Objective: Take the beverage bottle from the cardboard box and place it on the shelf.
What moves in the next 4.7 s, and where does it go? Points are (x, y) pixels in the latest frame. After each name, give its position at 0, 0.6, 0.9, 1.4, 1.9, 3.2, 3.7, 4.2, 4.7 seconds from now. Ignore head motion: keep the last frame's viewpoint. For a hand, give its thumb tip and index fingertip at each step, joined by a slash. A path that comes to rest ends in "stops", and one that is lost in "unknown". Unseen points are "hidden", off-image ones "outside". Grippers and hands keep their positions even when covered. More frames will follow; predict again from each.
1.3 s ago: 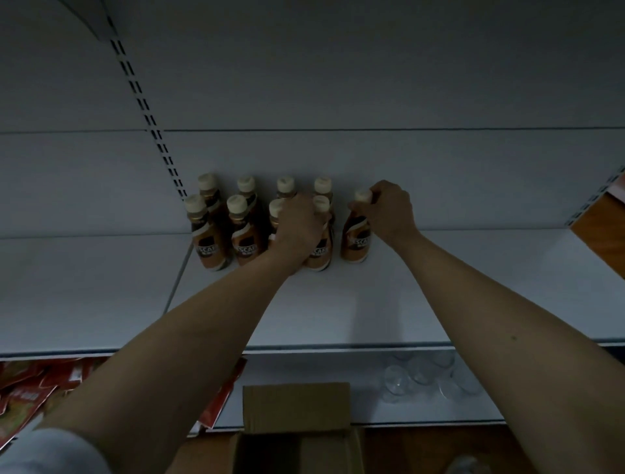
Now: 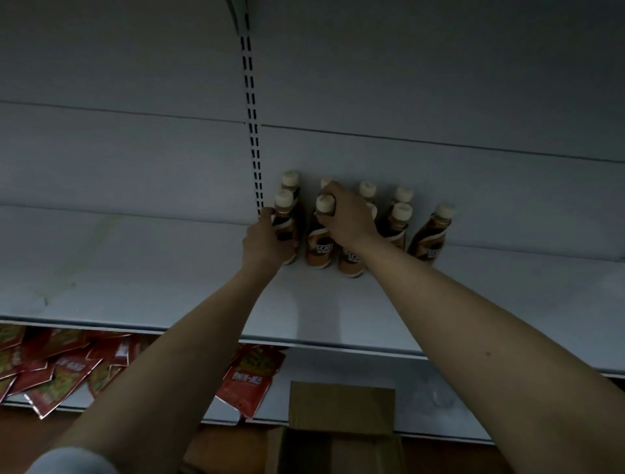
brown coffee bottle with cream cap: (284, 228) (285, 224) (287, 224) (299, 219) stops
brown coffee bottle with cream cap: (320, 235) (320, 231) (321, 231) (324, 237) (327, 220) stops
brown coffee bottle with cream cap: (353, 255) (353, 255) (353, 255) (352, 239) (351, 236) (352, 249) stops
brown coffee bottle with cream cap: (400, 199) (400, 199) (400, 199) (400, 199) hidden (403, 215) (399, 216) (391, 200) (391, 199)
left hand: (298, 236)/(276, 218) (295, 231)/(280, 215) (295, 216)/(271, 186) (323, 222)/(332, 201) (299, 170)/(289, 162) (382, 234)/(379, 206) (382, 231)/(384, 213) (383, 227)/(388, 207) (390, 225)/(389, 205)
right hand: (320, 214)/(322, 194) (321, 209)/(327, 188) (342, 196)/(344, 179) (360, 216)/(363, 215) (366, 183)/(370, 174) (387, 216)/(386, 212) (396, 202)/(397, 185) (385, 189)/(383, 185) (424, 246)/(436, 229)

